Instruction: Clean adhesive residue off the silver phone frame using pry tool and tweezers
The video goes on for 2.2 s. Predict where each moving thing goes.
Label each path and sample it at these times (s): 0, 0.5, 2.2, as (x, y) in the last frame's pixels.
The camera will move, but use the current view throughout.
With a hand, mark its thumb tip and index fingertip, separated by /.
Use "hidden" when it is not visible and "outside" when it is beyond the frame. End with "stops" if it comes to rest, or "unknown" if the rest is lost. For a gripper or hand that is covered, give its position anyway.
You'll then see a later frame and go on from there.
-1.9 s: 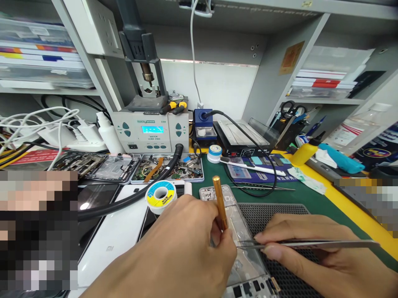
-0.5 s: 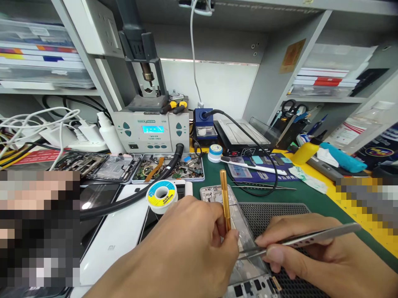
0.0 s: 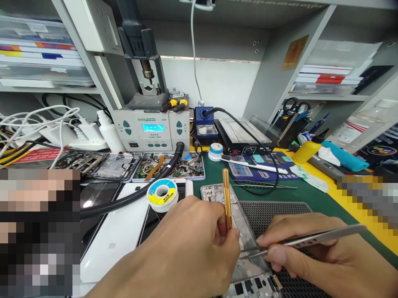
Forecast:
gold-handled pry knife: (228, 204) (228, 203) (210, 241)
metal tweezers: (303, 241) (303, 241) (318, 235)
left hand: (232, 233)/(218, 254) (231, 231)/(220, 253) (221, 243)/(230, 260)
right hand: (257, 251)/(254, 251) (258, 264)/(255, 252) (267, 238)/(266, 244)

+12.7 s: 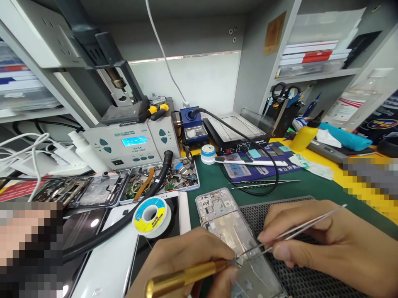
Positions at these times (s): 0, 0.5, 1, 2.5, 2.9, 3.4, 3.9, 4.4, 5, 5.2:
gold-handled pry knife: hidden hidden (189, 265) hidden (193, 262) (196, 259) (199, 256) (202, 254) (211, 235) (211, 233)
metal tweezers: (292, 233) (292, 230) (290, 235) (291, 236) (288, 238) (287, 239) (288, 242) (288, 241) (288, 239) (281, 235)
right hand: (262, 252)/(258, 254) (261, 244)/(256, 242) (261, 251)/(259, 256) (263, 252)/(257, 259) (260, 257)/(254, 261) (257, 261)/(251, 264) (248, 267)/(254, 268) (254, 275)/(261, 278) (249, 253)/(249, 266) (251, 251)/(259, 268)

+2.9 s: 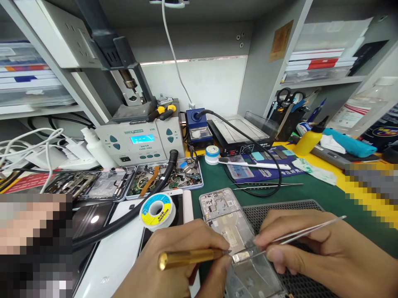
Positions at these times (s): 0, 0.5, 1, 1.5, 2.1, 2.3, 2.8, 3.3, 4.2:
gold-handled pry knife: (197, 257) (200, 254) (203, 252) (205, 250) (214, 232) stops
right hand: (262, 255)/(256, 259) (260, 258)/(253, 261) (251, 261)/(256, 265) (257, 269)/(263, 274) (252, 250)/(251, 263) (254, 248)/(261, 265) (259, 260)/(259, 273) (256, 256)/(260, 274) (254, 255)/(257, 270)

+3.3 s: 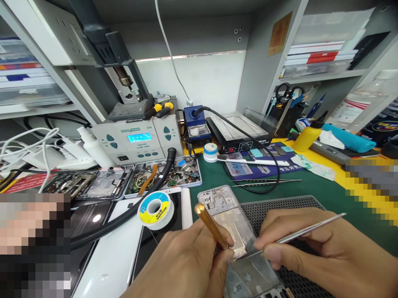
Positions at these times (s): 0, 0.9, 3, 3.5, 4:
metal tweezers: (290, 237) (290, 237) (302, 224) (309, 228) (308, 226)
left hand: (223, 246)/(230, 254) (239, 259)/(226, 232) unknown
right hand: (254, 251)/(258, 269) (251, 251)/(254, 266) (262, 245)/(265, 248) (262, 246)/(263, 250) (264, 245)/(265, 247)

